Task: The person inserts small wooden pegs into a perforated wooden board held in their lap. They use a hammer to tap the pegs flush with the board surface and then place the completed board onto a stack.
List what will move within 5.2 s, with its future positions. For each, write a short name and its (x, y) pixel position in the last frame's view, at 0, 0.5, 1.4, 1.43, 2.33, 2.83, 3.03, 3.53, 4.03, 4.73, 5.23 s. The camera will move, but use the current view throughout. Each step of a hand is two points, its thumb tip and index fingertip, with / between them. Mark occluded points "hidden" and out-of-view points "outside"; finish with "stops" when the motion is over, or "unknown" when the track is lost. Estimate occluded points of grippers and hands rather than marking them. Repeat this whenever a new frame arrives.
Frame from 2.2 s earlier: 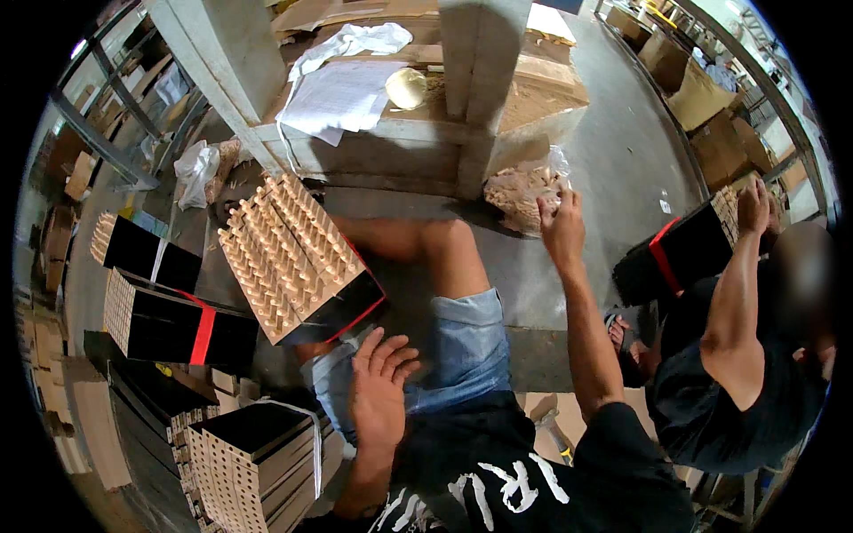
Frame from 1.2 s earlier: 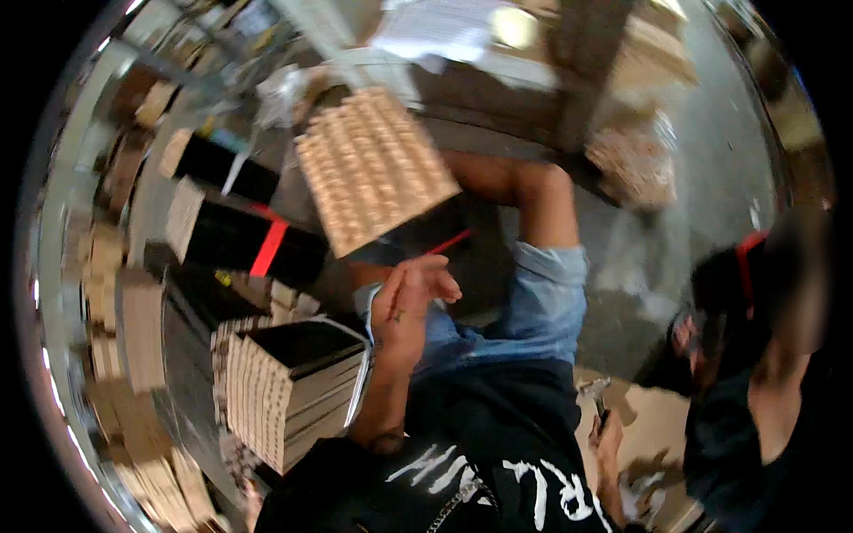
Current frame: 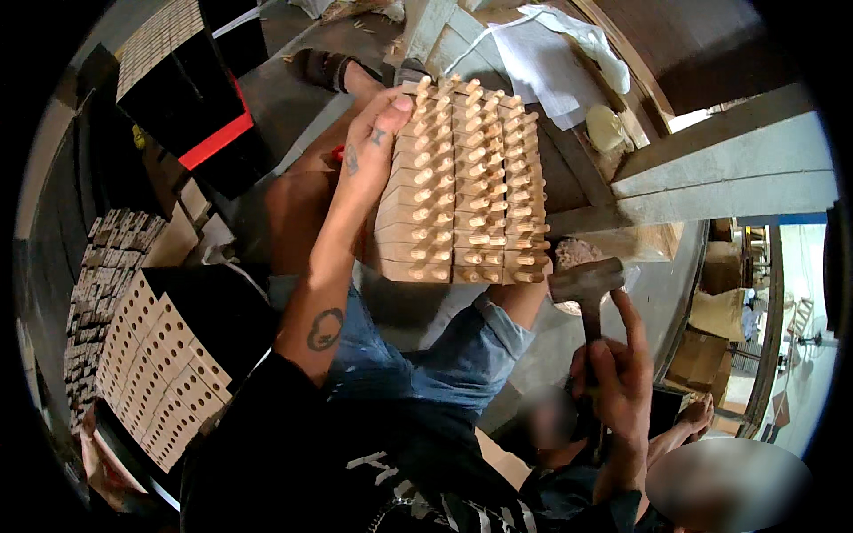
red-strapped bundle of boards with pegs: (460, 187) (466, 182) (467, 197) (465, 196) (471, 173) (477, 170) (471, 170) (473, 169) (474, 168) (478, 170) (466, 171)
hammer with black and yellow handle: (593, 333) (697, 360) (686, 295) (691, 292) (683, 239) (716, 240) (676, 208) (713, 177) (659, 115) (661, 89) (639, 56)
left hand: (407, 99)/(425, 99) (403, 103)/(419, 101) (408, 100)/(414, 91) (412, 98)/(413, 84) (447, 147)/(450, 89) (449, 148)/(458, 88) (439, 146)/(449, 85) unknown
right hand: (605, 348)/(607, 317) (619, 341)/(643, 335) (786, 307)/(757, 317) (770, 302)/(736, 314) (764, 203)/(734, 243) (784, 237)/(754, 218) (761, 174)/(731, 207) (792, 126)/(771, 149) (668, 64)/(651, 76) (668, 28)/(660, 70) (596, 27)/(589, 59)

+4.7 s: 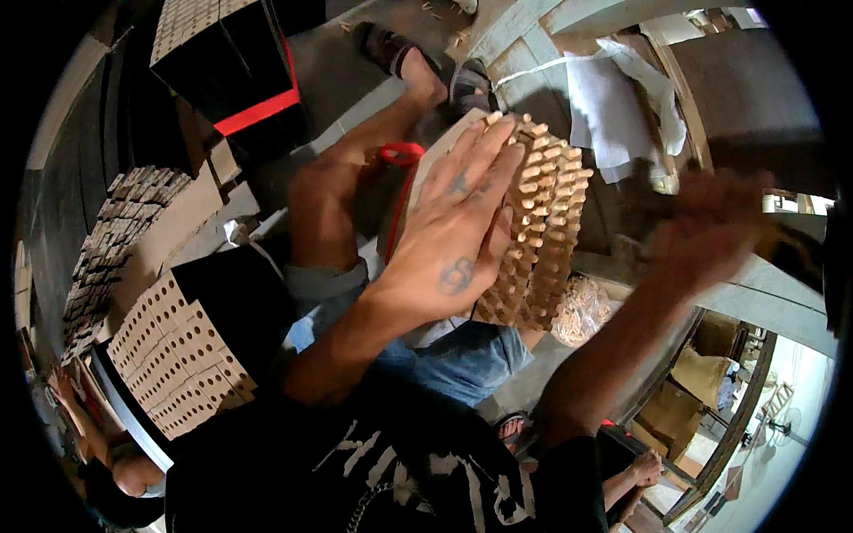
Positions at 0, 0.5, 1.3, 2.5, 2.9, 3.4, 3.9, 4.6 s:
red-strapped bundle of boards with pegs: (517, 224) (506, 219) (505, 219) (505, 224) (525, 223) (494, 214) (484, 205) (488, 265)
hammer with black and yellow handle: (713, 224) (706, 179) (695, 123) (713, 233) (696, 277) (723, 392) (708, 348) (689, 286)
left hand: (495, 216)/(518, 147) (498, 202)/(465, 130) (493, 194)/(456, 123) (506, 194)/(466, 124) (530, 205)/(535, 134) (533, 216)/(557, 177) (541, 210)/(556, 185) (544, 123)/(548, 108)
right hand: (748, 170)/(721, 208) (679, 126)/(659, 156) (672, 87)/(649, 126) (693, 171)/(671, 206) (672, 211)/(643, 254) (750, 345)/(703, 372) (710, 300)/(672, 318) (675, 233)/(634, 269)

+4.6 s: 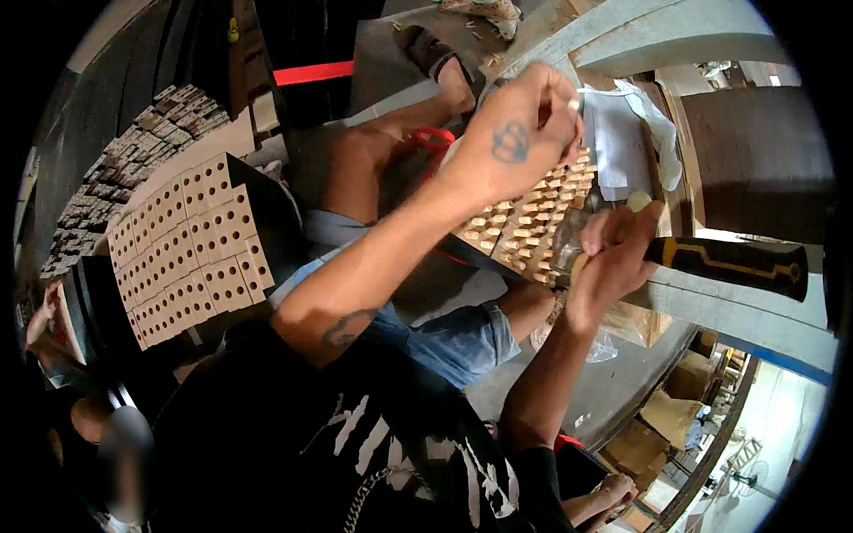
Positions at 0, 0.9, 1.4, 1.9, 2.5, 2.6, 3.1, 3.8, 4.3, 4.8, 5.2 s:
red-strapped bundle of boards with pegs: (513, 213) (510, 207) (526, 201) stops
hammer with black and yellow handle: (673, 253) (711, 312) (665, 304) (690, 302) (625, 365) (568, 331) (460, 309) (471, 317) (476, 318) (526, 328) (517, 351)
small wooden peg: (573, 105) (550, 119) (549, 123) (547, 122) hidden hidden hidden hidden hidden hidden (524, 305)
left hand: (570, 111)/(574, 103) (548, 131)/(556, 116) (551, 132)/(559, 121) (552, 129)/(560, 119) (487, 177)/(488, 178) (478, 175)/(466, 173) (476, 178)/(476, 163) (466, 171)/(464, 153) (469, 178)/(467, 154) (465, 184)/(458, 162) (460, 314)/(543, 260)
right hand: (661, 210)/(628, 238) (711, 264)/(672, 294) (634, 252)/(608, 271) (677, 247)/(647, 272) (590, 327)/(582, 323) (544, 318)/(567, 303) (483, 304)/(544, 283) (497, 314)/(536, 285) (496, 327)/(534, 282) (528, 329)/(557, 307) (446, 366)/(440, 312)

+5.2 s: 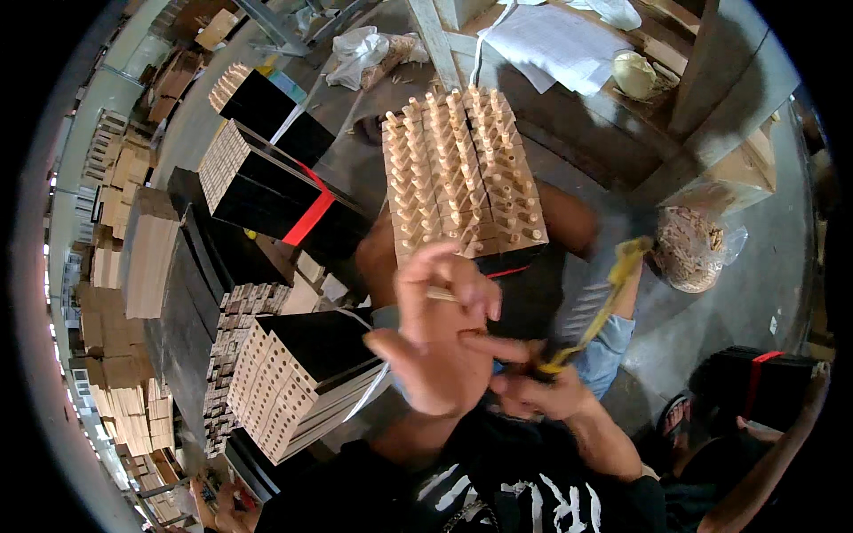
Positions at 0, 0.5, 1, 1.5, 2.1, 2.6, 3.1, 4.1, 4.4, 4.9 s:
hammer with black and yellow handle: (576, 326) (504, 305) (489, 337) (729, 256) (542, 169) (539, 100) (537, 63) outside (481, 3) outside
small wooden peg: (441, 294) (393, 260) (357, 234) (369, 245) hidden hidden hidden hidden hidden hidden
left hand: (343, 344)/(443, 236) (319, 254)/(334, 193) (328, 241)/(352, 192) (384, 215)/(381, 205) (415, 227)/(402, 208) (411, 226)/(399, 205) (416, 225)/(405, 206) (417, 224)/(405, 204) (418, 225)/(407, 205) (409, 224)/(405, 205)
right hand: (494, 387)/(462, 339) (537, 289)/(548, 234) (545, 304)/(534, 262) (699, 221)/(670, 273) (520, 95)/(489, 157) (493, 17)/(506, 114) outside/(513, 69) outside/(461, 45) (439, 3)/(464, 49) outside

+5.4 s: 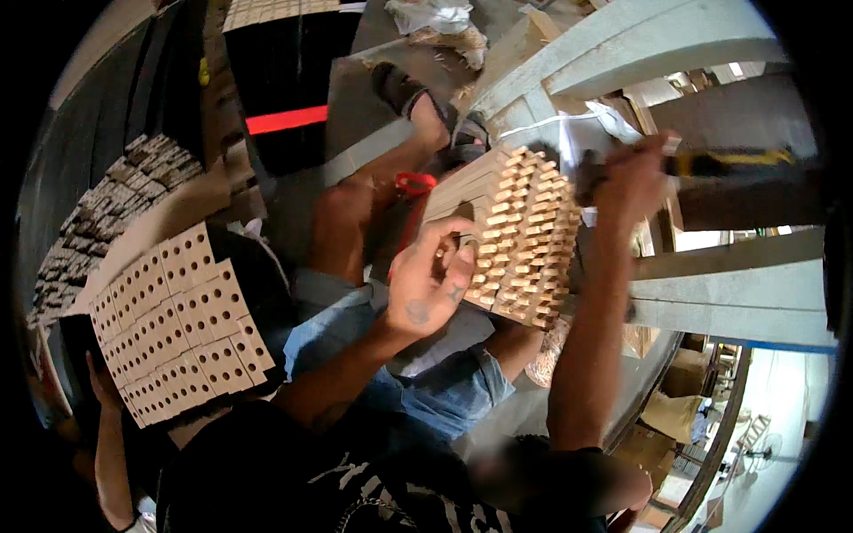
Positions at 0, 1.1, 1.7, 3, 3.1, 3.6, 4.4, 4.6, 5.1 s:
red-strapped bundle of boards with pegs: (500, 233) (499, 231) (483, 234) (481, 238) (482, 237) (478, 235) (489, 236) (497, 241) (504, 245)
hammer with black and yellow handle: (682, 165) (703, 153) (659, 131) (670, 269) (655, 264) (644, 296) (620, 302) (655, 309) (708, 287)
left hand: (471, 253)/(466, 226) (468, 251)/(461, 226) (474, 252)/(468, 229) (472, 252)/(466, 226) (472, 254)/(465, 225) (469, 250)/(465, 226) (399, 231)/(402, 231) stops
right hand: (666, 134)/(635, 150) (669, 114)/(641, 140) (627, 105)/(609, 138) (667, 224)/(632, 257) (649, 217)/(619, 251) (640, 247)/(602, 273) (634, 256)/(594, 297) (673, 256)/(628, 296) (713, 209)/(661, 252)

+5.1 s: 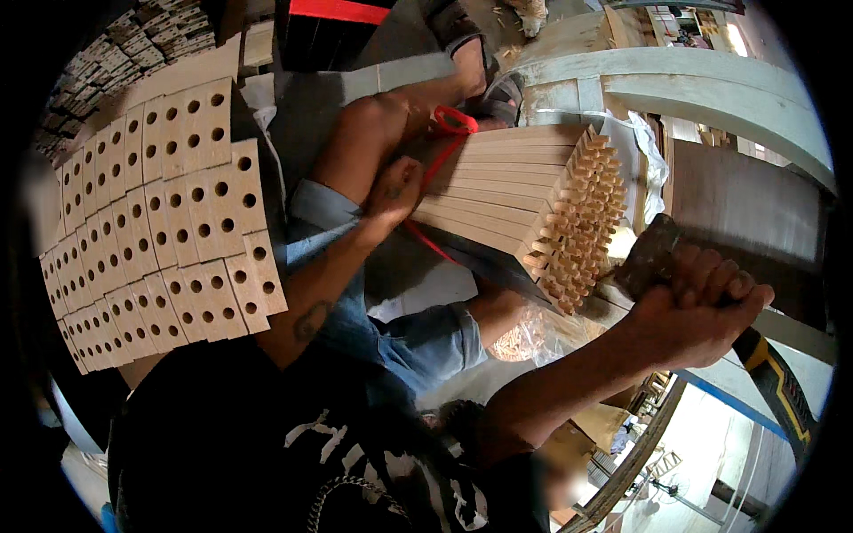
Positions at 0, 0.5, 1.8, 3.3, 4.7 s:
red-strapped bundle of boards with pegs: (517, 211) (517, 212) (517, 209) (479, 175) (547, 231)
hammer with black and yellow handle: (740, 336) (721, 278) (741, 240) (692, 118) (439, 314)
left hand: (416, 164)/(417, 166) (421, 167)/(419, 167) (411, 166)/(414, 168) (395, 153)/(399, 155) (518, 199)/(579, 211)
right hand: (762, 277)/(716, 291) (729, 223)/(700, 234) (793, 225)/(761, 234) (695, 111)/(658, 104) (434, 303)/(412, 315)

